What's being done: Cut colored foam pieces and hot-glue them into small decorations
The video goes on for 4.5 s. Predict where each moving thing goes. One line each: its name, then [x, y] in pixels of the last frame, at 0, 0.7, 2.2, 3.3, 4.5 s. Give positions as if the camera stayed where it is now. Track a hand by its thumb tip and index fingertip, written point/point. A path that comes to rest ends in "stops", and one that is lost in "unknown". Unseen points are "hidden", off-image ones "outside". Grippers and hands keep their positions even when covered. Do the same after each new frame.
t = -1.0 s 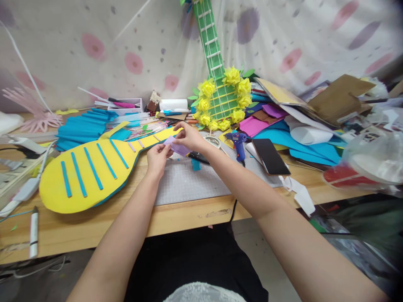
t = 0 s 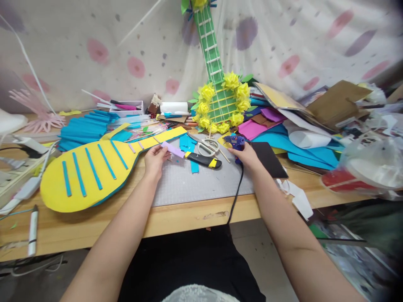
blue hot glue gun: [237, 143] [239, 140] [195, 142] [191, 138] [238, 142]
left hand: [169, 146]/[165, 145] [171, 146]/[169, 147] [173, 146]/[172, 146] [175, 147]/[174, 146] [166, 144]/[163, 146]

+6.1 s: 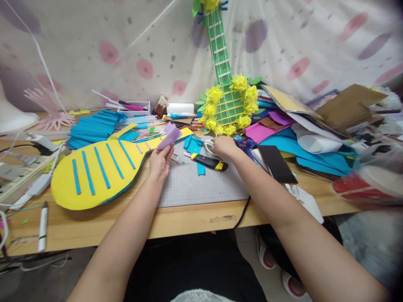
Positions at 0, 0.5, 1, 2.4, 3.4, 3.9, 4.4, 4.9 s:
white-handled scissors: [208, 147] [193, 147] [186, 151] [187, 152] [200, 151] stops
purple foam piece: [169, 138] [165, 134] [170, 135] [170, 134] [184, 147] stops
left hand: [170, 145]/[166, 144] [166, 145]/[165, 143] [170, 146]/[169, 144] [170, 143]/[168, 142] [181, 149]/[166, 138] stops
right hand: [213, 147]/[215, 145] [192, 157]/[200, 149] [182, 159]/[192, 155] [180, 157]/[189, 159] [196, 158]/[204, 160] stops

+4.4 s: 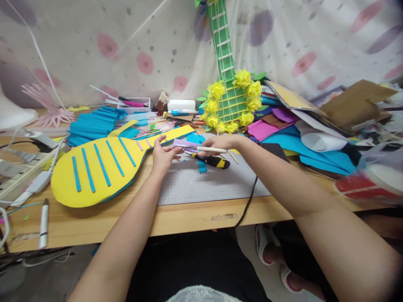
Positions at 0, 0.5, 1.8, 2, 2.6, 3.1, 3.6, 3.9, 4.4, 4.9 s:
blue hot glue gun: [254, 140] [254, 140] [254, 140] [254, 140] [254, 140] [254, 140] [253, 139] [253, 138] [252, 138] [218, 136]
white-handled scissors: [201, 148] [200, 149] [199, 148] [197, 146] [191, 152] [188, 162] [193, 163] stops
thin purple foam strip: hidden hidden hidden hidden [165, 145] [167, 145] [168, 146] [178, 149] [181, 150] [181, 151]
left hand: [182, 147]/[167, 136] [181, 146]/[167, 137] [179, 146]/[167, 138] [178, 145]/[168, 140] [168, 140]/[165, 143] [168, 140]/[168, 141] [174, 142]/[169, 141] [178, 143]/[176, 144] [182, 147]/[180, 146] [181, 146]/[179, 145]
right hand: [198, 157]/[206, 158] [197, 157]/[205, 156] [196, 157]/[206, 151] [194, 154]/[203, 153] [198, 158]/[201, 152] [191, 161]/[191, 154] unknown

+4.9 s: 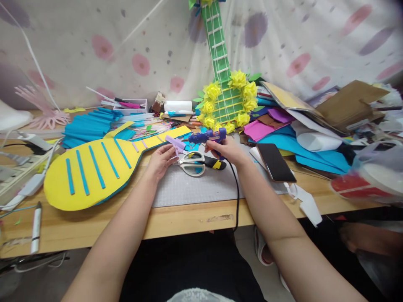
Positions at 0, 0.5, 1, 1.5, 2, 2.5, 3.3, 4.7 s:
blue hot glue gun: [209, 138] [204, 147] [202, 147] [203, 147] [203, 147] [203, 147] [206, 144] [242, 130]
thin purple foam strip: [177, 152] [177, 152] [177, 153] [178, 153] [177, 153] [178, 153] [179, 153] [165, 144]
left hand: [177, 147]/[175, 146] [176, 148]/[175, 146] [177, 149]/[176, 147] [177, 149]/[176, 147] [178, 149]/[176, 147] [179, 150]/[177, 147] [180, 151]/[180, 148] [165, 141]/[159, 140]
right hand: [207, 142]/[208, 150] [201, 150]/[204, 159] [199, 150]/[204, 159] [199, 151]/[205, 159] [199, 152]/[206, 159] [199, 150]/[206, 158] [202, 147]/[208, 155] [240, 127]/[235, 137]

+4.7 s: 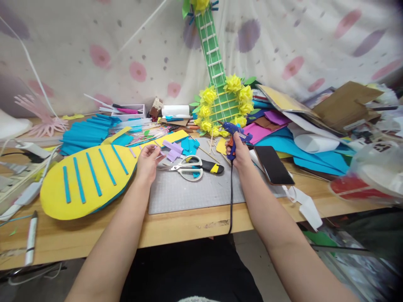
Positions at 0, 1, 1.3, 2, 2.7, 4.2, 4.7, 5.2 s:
blue hot glue gun: [237, 135] [230, 137] [230, 137] [237, 141] [241, 147] [241, 150] stops
purple foam piece: [173, 151] [173, 151] [173, 151] [173, 151] [173, 151] [173, 149] [170, 160] [170, 159]
left hand: [161, 146]/[156, 146] [153, 165]/[152, 163] [154, 159]/[150, 160] [163, 148]/[158, 139] [168, 154]/[164, 146] [157, 149]/[155, 148] [164, 151]/[162, 150] [164, 152]/[160, 150]
right hand: [236, 131]/[231, 141] [225, 136]/[223, 144] [224, 136]/[222, 144] [228, 144]/[231, 145] [232, 153]/[235, 152] [170, 147]/[174, 143] [172, 160]/[171, 153] [167, 161]/[170, 152]

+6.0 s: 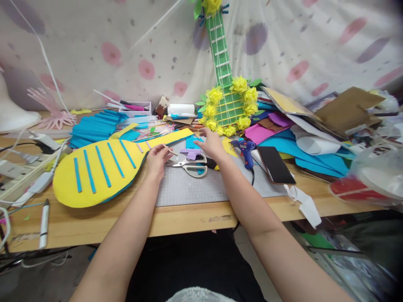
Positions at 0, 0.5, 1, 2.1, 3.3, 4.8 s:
blue hot glue gun: [246, 149] [246, 149] [251, 140] [209, 155] [217, 135] [221, 134]
white-handled scissors: [190, 165] [190, 165] [190, 165] [189, 172] stops
black and yellow utility knife: [211, 164] [211, 164] [211, 164] hidden [214, 154] [219, 154]
left hand: [169, 147]/[165, 147] [168, 146]/[162, 144] [182, 157]/[181, 152] [176, 155]/[174, 149] [191, 157]/[187, 140] [209, 153]/[205, 150]
right hand: [195, 142]/[197, 132] [242, 153]/[253, 148] [245, 143]/[244, 146] [207, 165]/[210, 152] [214, 149]/[214, 143] [213, 147]/[216, 145]

